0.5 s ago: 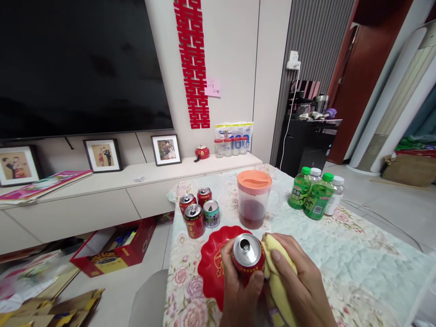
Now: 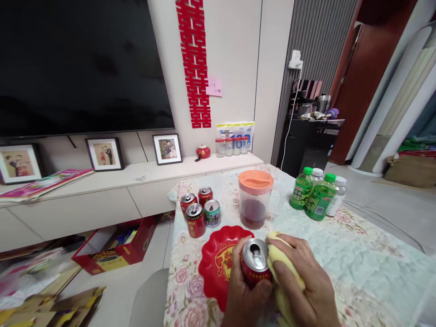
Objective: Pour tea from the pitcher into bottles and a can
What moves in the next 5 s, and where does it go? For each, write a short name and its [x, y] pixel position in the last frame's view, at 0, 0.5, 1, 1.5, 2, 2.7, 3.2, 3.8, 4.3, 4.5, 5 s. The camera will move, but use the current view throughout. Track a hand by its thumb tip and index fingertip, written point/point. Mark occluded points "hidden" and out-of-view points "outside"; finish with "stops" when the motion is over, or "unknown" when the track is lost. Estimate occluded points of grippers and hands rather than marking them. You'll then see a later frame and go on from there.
open red drink can: [256, 263] [255, 266] [249, 259] [258, 260] [252, 259] [263, 268] [271, 276] [249, 255] [261, 266] [254, 259] [253, 258]
yellow cleaning cloth: [282, 271] [282, 280] [282, 277] [285, 270] [279, 280] [280, 267] [295, 264] [279, 262] [287, 270] [284, 267] [285, 257]
left hand: [268, 276]/[247, 240] [267, 290]/[244, 244] [263, 270]/[241, 239] [257, 269]/[247, 239] [257, 273]/[239, 236] unknown
right hand: [276, 261]/[267, 243] [268, 243]/[258, 247] [276, 257]/[264, 247] [278, 258]/[268, 244] [266, 244]/[257, 243] [274, 275]/[263, 261] [286, 249]/[281, 246] [272, 265]/[262, 263] [278, 249]/[273, 249] [277, 257]/[270, 252] [276, 259]/[270, 259]

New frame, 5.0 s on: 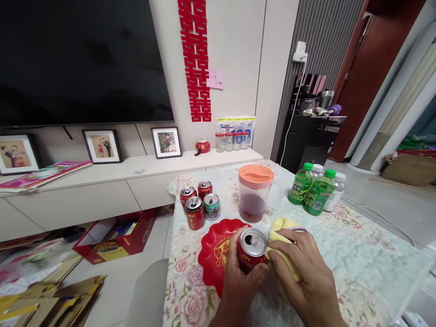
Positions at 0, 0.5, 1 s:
open red drink can: [252, 250] [268, 257] [254, 250]
yellow cleaning cloth: [284, 249] [293, 253] [286, 260]
left hand: [266, 262]/[246, 230] [271, 274]/[257, 232] [262, 262]/[246, 231]
right hand: [275, 251]/[269, 251] [285, 239]/[279, 237] [278, 251]/[270, 248]

